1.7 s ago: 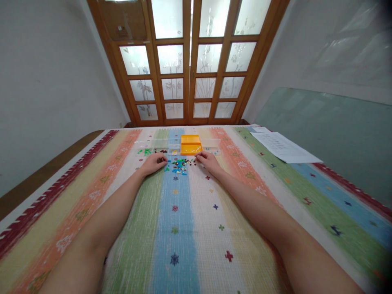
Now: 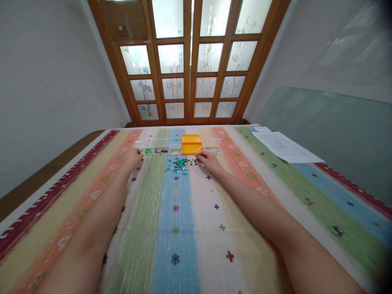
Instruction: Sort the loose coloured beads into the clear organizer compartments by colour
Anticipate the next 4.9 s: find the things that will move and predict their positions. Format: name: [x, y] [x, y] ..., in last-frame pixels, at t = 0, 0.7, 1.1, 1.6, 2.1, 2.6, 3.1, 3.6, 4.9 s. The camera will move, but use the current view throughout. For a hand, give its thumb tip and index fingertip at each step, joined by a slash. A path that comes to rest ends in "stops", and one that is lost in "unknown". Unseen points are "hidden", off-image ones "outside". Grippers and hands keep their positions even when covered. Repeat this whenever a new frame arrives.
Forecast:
green bead: hidden hidden hidden hidden hidden [168, 168] [168, 168] [169, 168] [147, 150]
left hand: [142, 157]/[141, 157] [142, 156]/[141, 158] [143, 158]/[141, 159] [145, 159]/[143, 159] [144, 153]/[145, 150] [146, 153]/[145, 153] [147, 153]/[148, 152] [169, 170]/[171, 169] [148, 151]/[148, 150]

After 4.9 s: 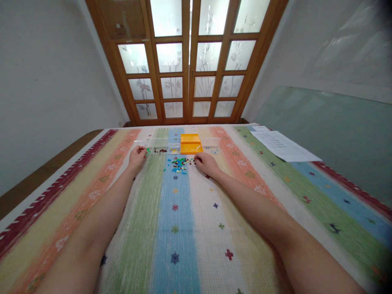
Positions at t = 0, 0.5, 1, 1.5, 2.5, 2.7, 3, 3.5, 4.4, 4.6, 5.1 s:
white bead: hidden hidden hidden hidden hidden hidden [188, 163] [190, 161] [199, 149] [199, 149] hidden
left hand: [147, 150]/[146, 150] [145, 149]/[144, 147] [156, 154]/[159, 153] [159, 156]/[162, 155] [161, 158]/[163, 157] [161, 157]/[163, 157] [161, 158]/[163, 157] [161, 158]/[163, 158] [166, 164]/[170, 164] [168, 169]/[172, 169] [175, 166]/[177, 168]
right hand: [197, 161]/[194, 162] [196, 161]/[193, 162] [192, 164]/[189, 163] [191, 165]/[188, 164] [186, 169]/[184, 166] [186, 169]/[185, 169] [188, 167]/[187, 167] [192, 163]/[192, 164] [200, 152]/[199, 148] [201, 152]/[198, 149] [190, 164]/[187, 164]

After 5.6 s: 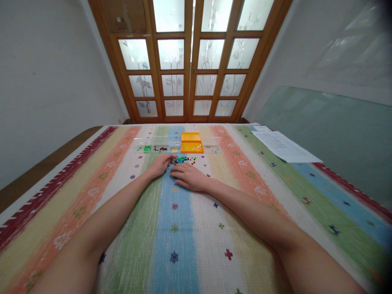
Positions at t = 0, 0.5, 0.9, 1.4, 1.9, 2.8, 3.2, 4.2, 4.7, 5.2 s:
green bead: hidden hidden [168, 166] [167, 159] [154, 149] [152, 147] hidden hidden hidden hidden
blue bead: hidden hidden hidden hidden hidden [198, 150] [212, 144] hidden hidden hidden
left hand: [170, 161]/[176, 159] [162, 154]/[165, 153] [169, 168]/[170, 167] [167, 162]/[168, 162] [154, 152]/[156, 151] [150, 150]/[153, 150] [158, 155]/[161, 155] [173, 166]/[176, 165] [173, 165]/[174, 165] [164, 156]/[165, 155]
right hand: [176, 182]/[169, 176] [173, 184]/[167, 179] [178, 180]/[174, 179] [179, 179]/[175, 177] [179, 180]/[176, 179] [200, 150]/[197, 152] [216, 145]/[212, 144] [184, 174]/[182, 171] [185, 172]/[185, 172] [189, 162]/[188, 163]

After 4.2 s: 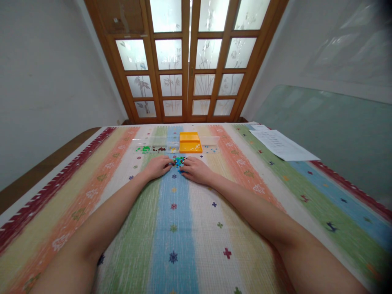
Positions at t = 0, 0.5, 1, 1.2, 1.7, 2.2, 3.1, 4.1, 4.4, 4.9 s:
blue bead: hidden hidden [186, 160] [186, 158] [209, 145] hidden hidden hidden hidden hidden
left hand: [171, 166]/[174, 165] [172, 165]/[173, 166] [162, 156]/[163, 156] [156, 151]/[156, 151] [156, 148]/[155, 149] [166, 154]/[165, 154] [167, 157]/[167, 156] [164, 155]/[165, 154] [175, 163]/[177, 163] [174, 164]/[176, 164]
right hand: [182, 174]/[181, 171] [183, 172]/[183, 172] [187, 162]/[187, 163] [188, 161]/[187, 162] [212, 143]/[209, 146] [211, 146]/[210, 144] [199, 155]/[197, 155] [194, 162]/[192, 163] [191, 164]/[190, 166] [190, 165]/[189, 165]

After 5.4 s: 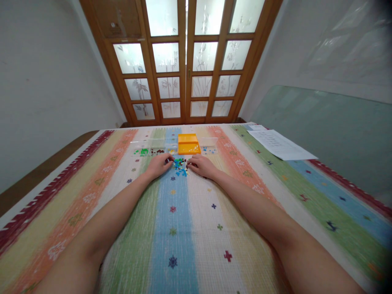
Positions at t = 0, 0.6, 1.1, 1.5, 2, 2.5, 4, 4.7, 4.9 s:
green bead: hidden hidden hidden hidden [168, 157] [145, 150] hidden hidden hidden
green bead: hidden hidden hidden hidden hidden hidden hidden [166, 155] [156, 150]
left hand: [172, 162]/[173, 162] [156, 149]/[155, 149] [156, 150]/[155, 148] [169, 163]/[173, 162] [167, 159]/[169, 158] [150, 148]/[150, 147] [171, 164]/[175, 164] [165, 157]/[168, 157] [154, 151]/[158, 151]

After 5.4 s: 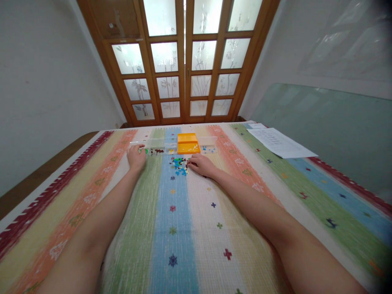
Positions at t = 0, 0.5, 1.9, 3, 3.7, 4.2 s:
left hand: [144, 149]/[146, 147] [172, 164]/[177, 163] [171, 164]/[176, 165] [173, 167]/[175, 168] [184, 171]/[187, 171] [176, 166]/[178, 166]
right hand: [188, 165]/[188, 166] [188, 165]/[188, 166] [187, 170]/[186, 171] [190, 161]/[189, 162] [203, 151]/[199, 151] [189, 172]/[189, 173]

